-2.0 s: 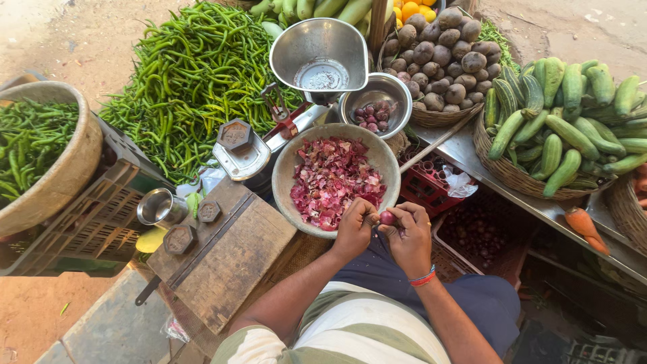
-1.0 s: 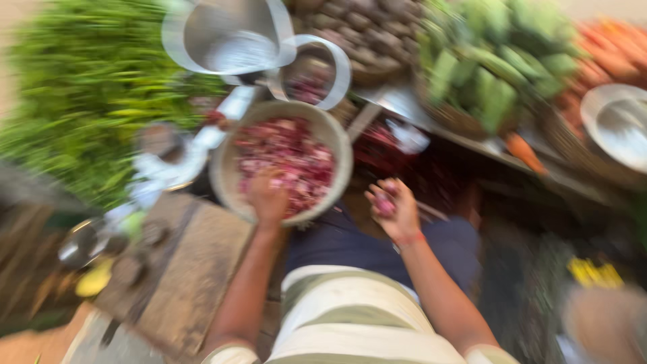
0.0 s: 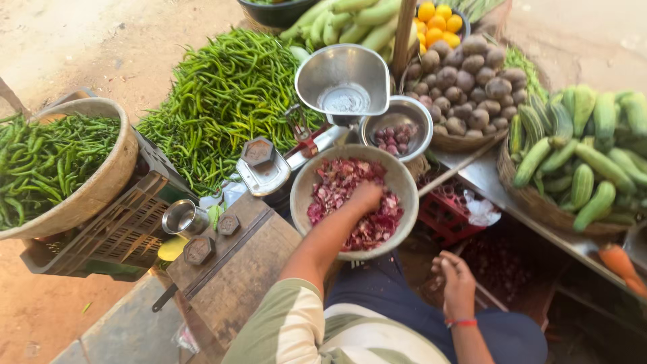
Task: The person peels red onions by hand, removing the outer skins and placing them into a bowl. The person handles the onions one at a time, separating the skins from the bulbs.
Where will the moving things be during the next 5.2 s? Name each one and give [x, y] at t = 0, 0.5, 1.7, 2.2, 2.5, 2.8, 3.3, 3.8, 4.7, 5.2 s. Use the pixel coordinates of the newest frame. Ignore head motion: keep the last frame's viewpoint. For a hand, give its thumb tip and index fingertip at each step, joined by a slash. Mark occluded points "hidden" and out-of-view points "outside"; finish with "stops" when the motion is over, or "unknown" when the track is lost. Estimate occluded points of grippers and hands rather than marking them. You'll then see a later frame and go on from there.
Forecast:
small dark red onion: hidden hidden hidden [359, 209] hidden hidden hidden [377, 214] [385, 228] [391, 230]
left hand: [378, 198]/[383, 193] [381, 205]/[390, 191] [374, 219]/[367, 195] [366, 212]/[360, 201] [367, 208]/[366, 209] [369, 207]/[369, 207] [377, 208]/[378, 207] [377, 202]/[378, 202] [373, 215]/[373, 217] [383, 233]/[384, 221]
right hand: [445, 261]/[442, 253] [416, 262]/[412, 255] [374, 228]/[374, 217] [376, 220]/[382, 197] [366, 226]/[369, 206] [370, 225]/[372, 205] [371, 222]/[377, 205] [372, 222]/[375, 209] [391, 231]/[386, 223] [401, 226]/[390, 226]

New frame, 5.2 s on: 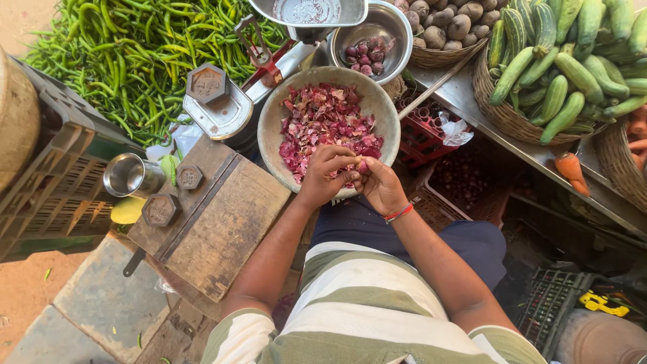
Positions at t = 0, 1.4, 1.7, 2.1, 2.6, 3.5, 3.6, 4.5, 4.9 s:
small dark red onion: [363, 167] [391, 193] [391, 194] [384, 196] [397, 193] [399, 194] [392, 191] hidden hidden
small red onion: hidden hidden hidden [317, 127] [377, 171] [386, 177] [380, 176] [354, 167] [361, 167]
left hand: [356, 173]/[356, 160] [314, 134]/[315, 125] [306, 135]/[306, 119] [312, 126]/[317, 126] [369, 170]/[374, 167] [385, 184]/[381, 173] [380, 175]/[379, 170] [347, 157]/[346, 159] [335, 147]/[339, 153]
right hand: [373, 160]/[361, 162] [402, 172]/[386, 175] [397, 174]/[385, 176] [385, 180]/[375, 175] [381, 192]/[386, 167] [383, 187]/[391, 166] [377, 187]/[384, 164] [352, 176]/[356, 156] [356, 172]/[358, 154]

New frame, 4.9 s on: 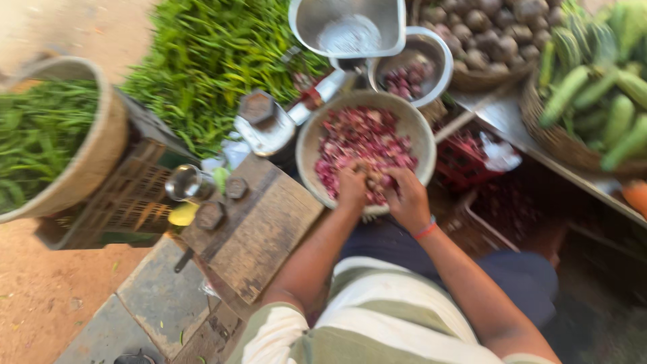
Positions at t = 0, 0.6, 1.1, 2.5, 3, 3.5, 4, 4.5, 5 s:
small dark red onion: hidden [407, 201] hidden [414, 202] [445, 212] hidden hidden hidden hidden
small red onion: [389, 181] [399, 182] [389, 187] [396, 190] [447, 196] [551, 206] hidden hidden hidden
small purple-red onion: hidden hidden hidden hidden hidden hidden hidden [380, 154] [380, 173]
left hand: [367, 162]/[370, 168] [387, 182]/[387, 163] [389, 180]/[385, 179] [390, 177]/[387, 179] [378, 181]/[379, 184] [385, 173]/[390, 170] [397, 157]/[401, 149] [381, 164]/[387, 146] [376, 171]/[387, 173]
right hand: [382, 186]/[384, 168] [411, 180]/[395, 178] [398, 188]/[386, 178] [389, 199]/[401, 181] [462, 198]/[450, 186] [531, 215]/[531, 206] [452, 211]/[448, 204] [451, 207]/[448, 198] [393, 188]/[396, 165]

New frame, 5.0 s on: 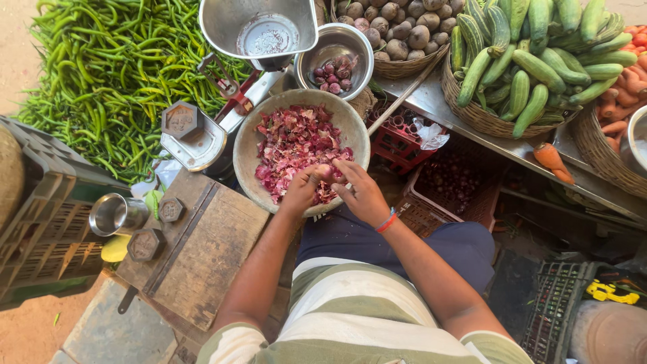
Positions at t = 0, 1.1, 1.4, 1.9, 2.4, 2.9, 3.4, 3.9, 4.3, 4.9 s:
small purple-red onion: [323, 172] [339, 180] [344, 176] [342, 187] [453, 171] hidden hidden hidden hidden hidden
left hand: [319, 171]/[331, 171] [328, 176]/[328, 177] [313, 169]/[316, 166] [345, 195]/[345, 181] [312, 170]/[311, 168] [325, 167]/[332, 156] [293, 145]/[299, 143] [326, 168]/[324, 154] [313, 148]/[315, 142] [319, 159]/[328, 154]
right hand: [336, 187]/[335, 163] [337, 190]/[335, 174] [343, 185]/[342, 167] [353, 179]/[344, 188] [446, 177]/[443, 171] [425, 184]/[423, 176] [417, 187]/[415, 181] [411, 190]/[408, 184] [407, 189]/[404, 182] [363, 185]/[361, 171]

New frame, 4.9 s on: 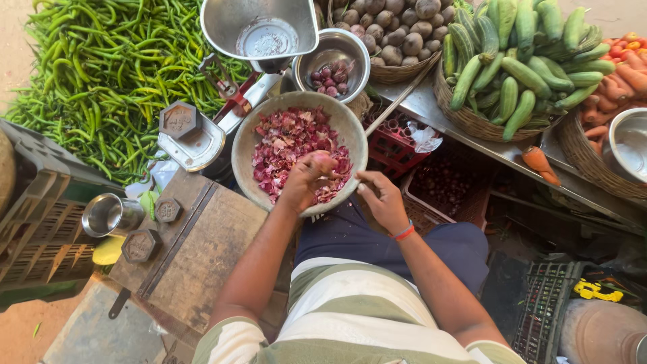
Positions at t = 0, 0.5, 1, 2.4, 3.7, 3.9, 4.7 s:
pale pink onion: [321, 161] [340, 177] [334, 178] [337, 174] [338, 177] [341, 175] [338, 182]
left hand: [317, 162]/[326, 157] [326, 168]/[339, 163] [331, 174]/[329, 170] [330, 168]/[327, 169] [298, 162]/[297, 155] [325, 181]/[321, 168] [327, 177]/[327, 180]
right hand: [361, 188]/[359, 174] [339, 190]/[342, 163] [332, 189]/[338, 168] [347, 172]/[334, 171] [343, 183]/[342, 166] [346, 185]/[344, 164] [339, 194]/[341, 172]

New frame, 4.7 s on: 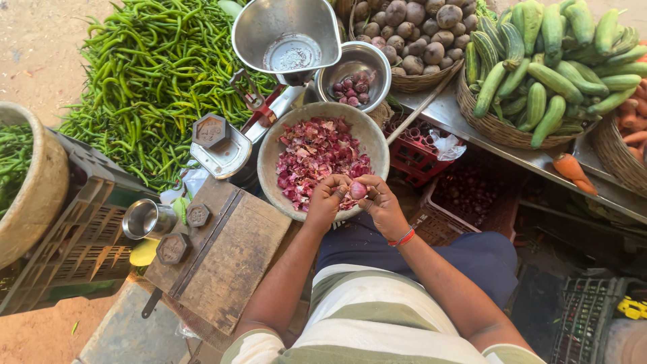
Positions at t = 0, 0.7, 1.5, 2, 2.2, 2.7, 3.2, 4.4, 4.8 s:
pale pink onion: [357, 190] [487, 183] hidden hidden hidden hidden hidden hidden hidden
left hand: [347, 186]/[347, 188] [326, 183]/[325, 178] [337, 168]/[339, 161] [357, 196]/[354, 200] [351, 189]/[352, 194] [333, 183]/[328, 177] [337, 174]/[334, 170] [341, 178]/[343, 179] [353, 184]/[352, 179]
right hand: [357, 203]/[360, 181] [465, 198]/[464, 190] [401, 201]/[397, 194] [361, 204]/[358, 186] [363, 206]/[365, 193] [376, 202]/[370, 203] [374, 201]/[368, 196] [348, 196]/[356, 179] [359, 190]/[354, 176]

